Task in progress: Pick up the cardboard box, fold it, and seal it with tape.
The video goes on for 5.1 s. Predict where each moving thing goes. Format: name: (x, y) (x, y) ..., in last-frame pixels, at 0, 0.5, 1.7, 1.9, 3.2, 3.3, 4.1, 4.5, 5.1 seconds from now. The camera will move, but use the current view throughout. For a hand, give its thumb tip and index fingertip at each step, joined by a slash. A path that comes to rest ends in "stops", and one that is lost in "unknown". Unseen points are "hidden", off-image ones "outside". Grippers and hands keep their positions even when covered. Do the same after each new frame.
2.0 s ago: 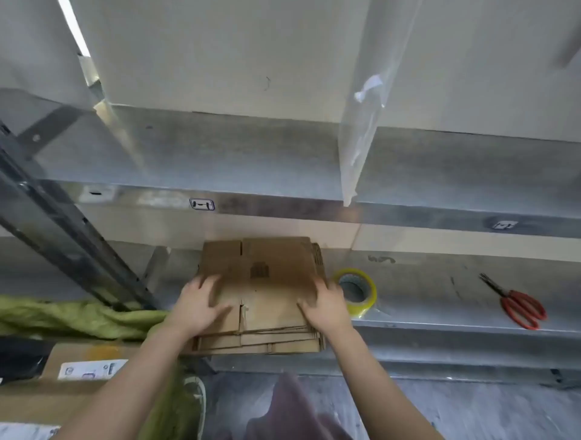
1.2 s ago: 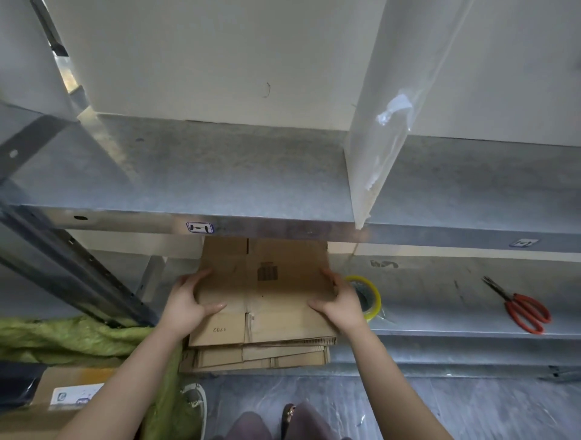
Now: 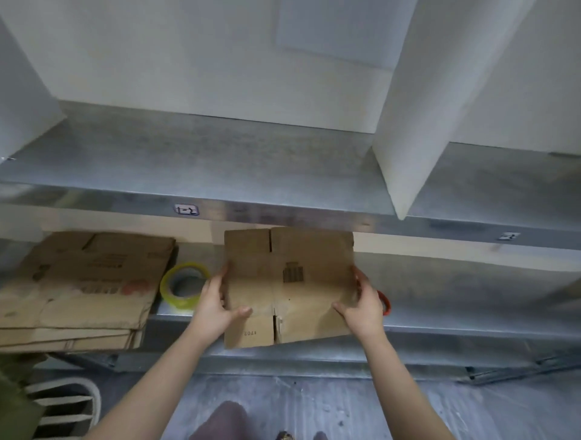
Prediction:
small brown cardboard box: (289, 286) (301, 280) (303, 280) (307, 289) (304, 282) stops
yellow roll of packing tape: (186, 286) (186, 286) (186, 286) (186, 286) (186, 286) (186, 286) (186, 286) (186, 285) (174, 286)
left hand: (253, 308)/(227, 263) (281, 303)/(247, 257) (285, 277)/(268, 230) (294, 281)/(278, 250) (285, 266)/(279, 246) (283, 263)/(277, 241) (184, 310)/(188, 282) (185, 310)/(191, 290) (170, 297)/(178, 285)
right hand: (332, 304)/(354, 269) (335, 296)/(359, 269) (337, 276)/(353, 235) (343, 287)/(347, 261) (336, 268)/(338, 251) (339, 267)/(345, 246) (219, 305)/(218, 282) (218, 304)/(225, 294) (222, 294)/(222, 297)

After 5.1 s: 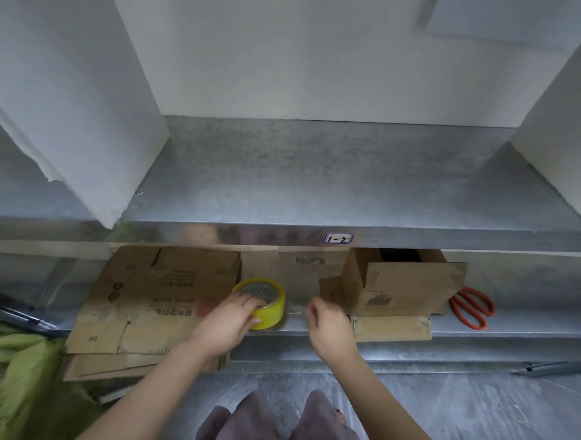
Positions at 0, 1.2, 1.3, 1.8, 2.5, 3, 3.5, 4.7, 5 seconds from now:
small brown cardboard box: (398, 289) (398, 289) (398, 289) (398, 289) (398, 289) (398, 289) (403, 295) (413, 295) (407, 296)
yellow roll of packing tape: (259, 302) (399, 262) (399, 264) (406, 257) (406, 263) (414, 264) (418, 264) stops
left hand: (260, 315)/(264, 301) (426, 277)/(406, 246) (427, 278)/(405, 250) (432, 265)/(402, 252) (425, 264)/(402, 254) (436, 267)/(418, 241) (441, 268)/(424, 242) (453, 263)/(423, 247) (450, 273)/(423, 254)
right hand: (312, 309)/(311, 312) (430, 256)/(441, 264) (427, 258)/(439, 266) (427, 257)/(436, 265) (459, 263)/(463, 270) (446, 268)/(446, 275) (437, 267)/(446, 276) (431, 287)/(440, 256) (427, 287)/(436, 255)

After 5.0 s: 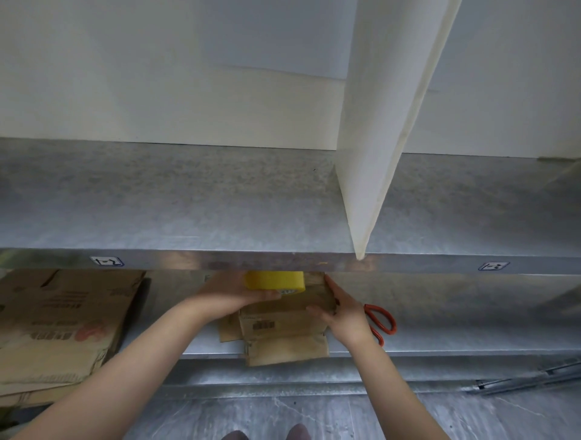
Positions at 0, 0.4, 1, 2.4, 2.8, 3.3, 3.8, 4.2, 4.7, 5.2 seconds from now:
yellow roll of packing tape: (274, 282) (247, 283) (237, 288) (185, 297) (187, 313) (184, 309) (194, 314) (184, 318) (190, 320) (190, 322)
red-handled scissors: (377, 319) (377, 319) (377, 319) (377, 319) (377, 319) (377, 319) (377, 319) (377, 319) (358, 314) (365, 317)
left hand: (287, 293)/(280, 274) (254, 293)/(249, 279) (244, 285)/(236, 271) (202, 309)/(195, 287) (206, 319)/(196, 296) (202, 313)/(196, 290) (210, 323)/(202, 298) (205, 318)/(204, 294) (210, 319)/(205, 298) (210, 320)/(205, 299)
right hand: (307, 306)/(326, 274) (307, 304)/(326, 274) (300, 308)/(316, 276) (294, 318)/(309, 280) (294, 317)/(311, 279) (293, 317)/(310, 280) (293, 314)/(302, 283) (294, 312)/(303, 282) (359, 334)/(362, 315) (370, 325)/(383, 321)

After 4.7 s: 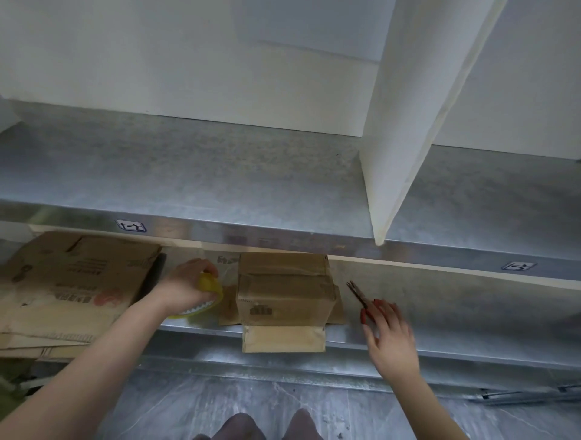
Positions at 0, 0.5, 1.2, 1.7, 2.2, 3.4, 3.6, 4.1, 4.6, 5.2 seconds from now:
yellow roll of packing tape: (202, 295) (201, 297) (192, 298) (189, 297) (187, 287) (192, 289) (192, 287) (192, 287) (192, 291) (186, 295)
red-handled scissors: (367, 307) (373, 311) (363, 346) (216, 350) (216, 329) (229, 343) (242, 342) (354, 353) (356, 316) (354, 319)
left hand: (220, 297)/(218, 276) (220, 298)/(217, 276) (213, 298)/(212, 275) (208, 298)/(211, 274) (207, 289)/(212, 266) (211, 293)/(214, 271) (210, 293)/(213, 270) (212, 288)/(212, 267) (215, 290)/(212, 270) (210, 293)/(209, 272)
right hand: (366, 327)/(370, 308) (377, 320)/(391, 317) (363, 374)/(377, 368) (195, 357)/(222, 362) (206, 324)/(217, 336) (207, 351)/(241, 335) (226, 354)/(254, 334) (347, 371)/(360, 351) (351, 327)/(372, 317) (259, 303)/(273, 279)

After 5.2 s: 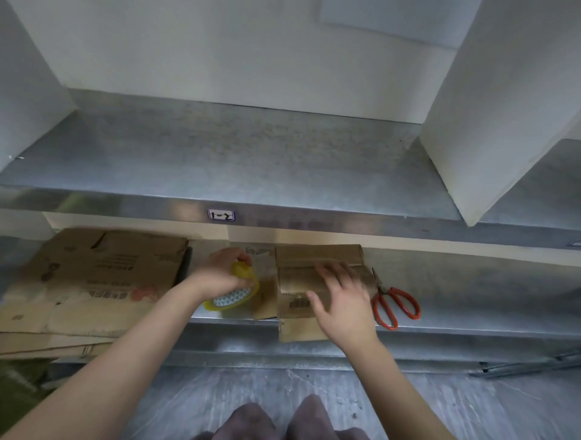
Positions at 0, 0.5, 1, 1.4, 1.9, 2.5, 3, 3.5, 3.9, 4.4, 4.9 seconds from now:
yellow roll of packing tape: (232, 286) (229, 285) (239, 270) (224, 257) (226, 259) (208, 280) (216, 287) (186, 275) (189, 274) (198, 278) (199, 277)
left hand: (256, 283)/(252, 263) (252, 284)/(250, 264) (248, 279)/(252, 262) (230, 269)/(233, 253) (236, 272)/(238, 251) (212, 283)/(219, 270) (221, 306)/(229, 268) (197, 300)/(204, 269) (203, 300)/(210, 274) (207, 306)/(219, 279) (216, 291)/(224, 269)
right hand: (310, 290)/(319, 266) (275, 282)/(286, 265) (277, 282)/(286, 265) (276, 281)/(287, 264) (260, 274)/(273, 270) (198, 294)/(215, 276) (232, 284)/(232, 287) (218, 297)/(219, 302) (231, 303)/(230, 312) (232, 304)/(249, 302) (222, 308)/(225, 289)

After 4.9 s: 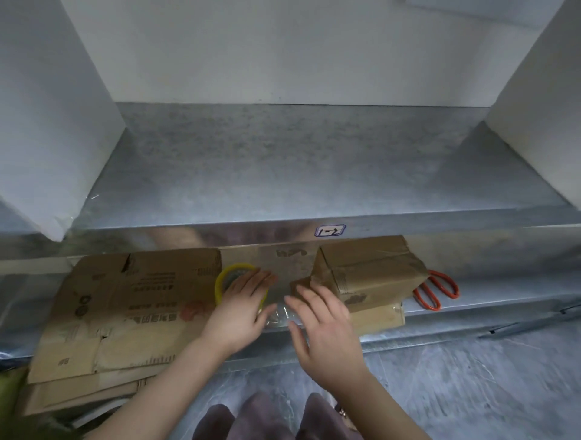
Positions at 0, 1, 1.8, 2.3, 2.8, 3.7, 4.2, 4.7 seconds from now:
small brown cardboard box: (368, 279) (373, 283) (380, 279) (380, 286) (377, 282) (372, 285) stops
left hand: (276, 303)/(274, 278) (348, 282)/(332, 257) (367, 289)/(354, 248) (376, 305)/(351, 265) (386, 307)/(362, 271) (264, 322)/(258, 287) (247, 318)/(251, 292) (252, 311)/(251, 292)
right hand: (292, 321)/(290, 300) (400, 274)/(397, 250) (400, 262)/(398, 234) (394, 302)/(407, 262) (389, 306)/(393, 265) (292, 321)/(287, 291) (277, 312)/(273, 299) (280, 307)/(281, 306)

